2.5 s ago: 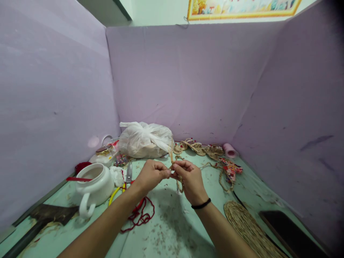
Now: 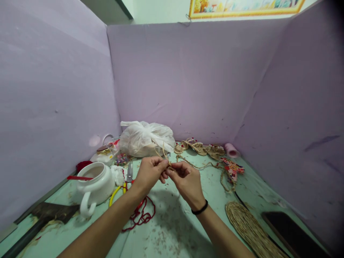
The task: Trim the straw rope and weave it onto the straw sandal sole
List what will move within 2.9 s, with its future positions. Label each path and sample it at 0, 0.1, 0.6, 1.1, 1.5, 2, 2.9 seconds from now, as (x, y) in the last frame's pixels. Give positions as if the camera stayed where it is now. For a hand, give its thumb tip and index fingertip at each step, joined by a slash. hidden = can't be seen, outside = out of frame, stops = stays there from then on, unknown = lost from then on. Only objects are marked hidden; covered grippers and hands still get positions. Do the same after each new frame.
braided straw rope: (170, 166) (169, 165) (166, 171) (162, 173) (160, 183) (170, 177) (163, 181)
left hand: (170, 160)/(169, 169) (171, 161)/(170, 170) (165, 162)/(167, 160) (153, 149)/(154, 156) (148, 147)/(146, 154) unknown
right hand: (167, 170)/(169, 167) (169, 167)/(170, 168) (167, 170)/(165, 171) (164, 175)/(162, 177) (160, 180)/(164, 189) (168, 177)/(173, 185) (163, 185)/(163, 186)

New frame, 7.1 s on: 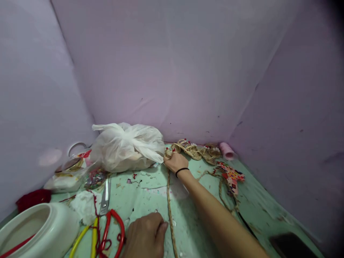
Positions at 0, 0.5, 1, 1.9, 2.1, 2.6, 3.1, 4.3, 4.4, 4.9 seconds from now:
braided straw rope: (169, 204) (175, 199) (174, 204) (173, 221) (165, 236) outside outside (137, 191) (166, 189) (162, 203)
right hand: (165, 158)/(171, 160) (169, 163)/(172, 167) unknown

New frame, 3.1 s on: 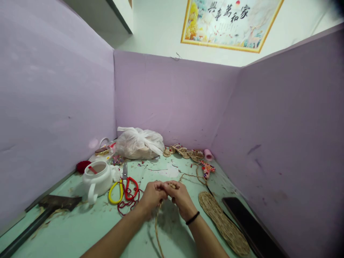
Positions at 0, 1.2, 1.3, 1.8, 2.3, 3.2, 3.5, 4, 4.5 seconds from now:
braided straw rope: (157, 217) (149, 161) (164, 162) (162, 168) (161, 186) (156, 190) (153, 192) (160, 186) (162, 180)
left hand: (169, 193)/(167, 194) (138, 169)/(139, 170) (150, 176)/(152, 176) (165, 181)/(166, 183) (161, 177)/(162, 176) (151, 163)/(153, 165) (152, 167)/(152, 167) (157, 168)/(158, 172) (133, 171)/(129, 170)
right hand: (165, 184)/(166, 186) (188, 150)/(189, 151) (190, 135)/(191, 136) (191, 139)/(186, 130) (159, 195)/(156, 194) (161, 217)/(156, 216) (159, 224)/(158, 230) (162, 209)/(158, 204) (164, 201)/(162, 199)

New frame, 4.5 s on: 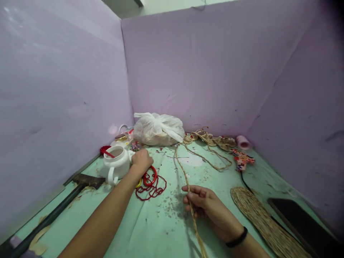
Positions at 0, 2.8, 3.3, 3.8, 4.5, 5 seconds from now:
braided straw rope: (182, 169) (180, 191) (191, 179) (185, 186) (185, 184) (188, 186)
scissors with red and yellow handles: (143, 169) (178, 146) (180, 168) (169, 164) (168, 163) (173, 167)
left hand: (150, 157)/(146, 155) (182, 156)/(182, 148) (190, 175)/(184, 170) (183, 171)/(175, 162) (182, 169)/(173, 160) (187, 174)/(180, 163)

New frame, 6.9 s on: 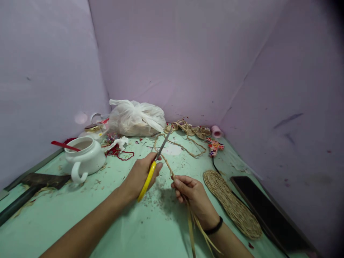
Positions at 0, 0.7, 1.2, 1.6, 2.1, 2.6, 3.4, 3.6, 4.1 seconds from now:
braided straw rope: (167, 165) (167, 156) (167, 155) (169, 154) (164, 156) (162, 157) (168, 164) (168, 163) (165, 166)
scissors with red and yellow handles: (155, 162) (157, 181) (156, 180) (154, 181) (157, 179) (158, 178) (152, 173) (148, 171) (149, 172)
left hand: (162, 165)/(162, 163) (147, 185)/(159, 172) (147, 188)/(159, 174) (146, 187)/(158, 175) (146, 184)/(160, 170) (146, 183)/(160, 172) (144, 187)/(157, 173) (147, 177)/(153, 171) (152, 176)/(153, 172)
right hand: (173, 180)/(172, 180) (178, 184)/(175, 174) (177, 181)/(173, 177) (179, 178)/(175, 173) (175, 185)/(175, 176) (178, 186)/(174, 175) (177, 191)/(172, 179) (176, 198)/(173, 194) (179, 185)/(172, 181)

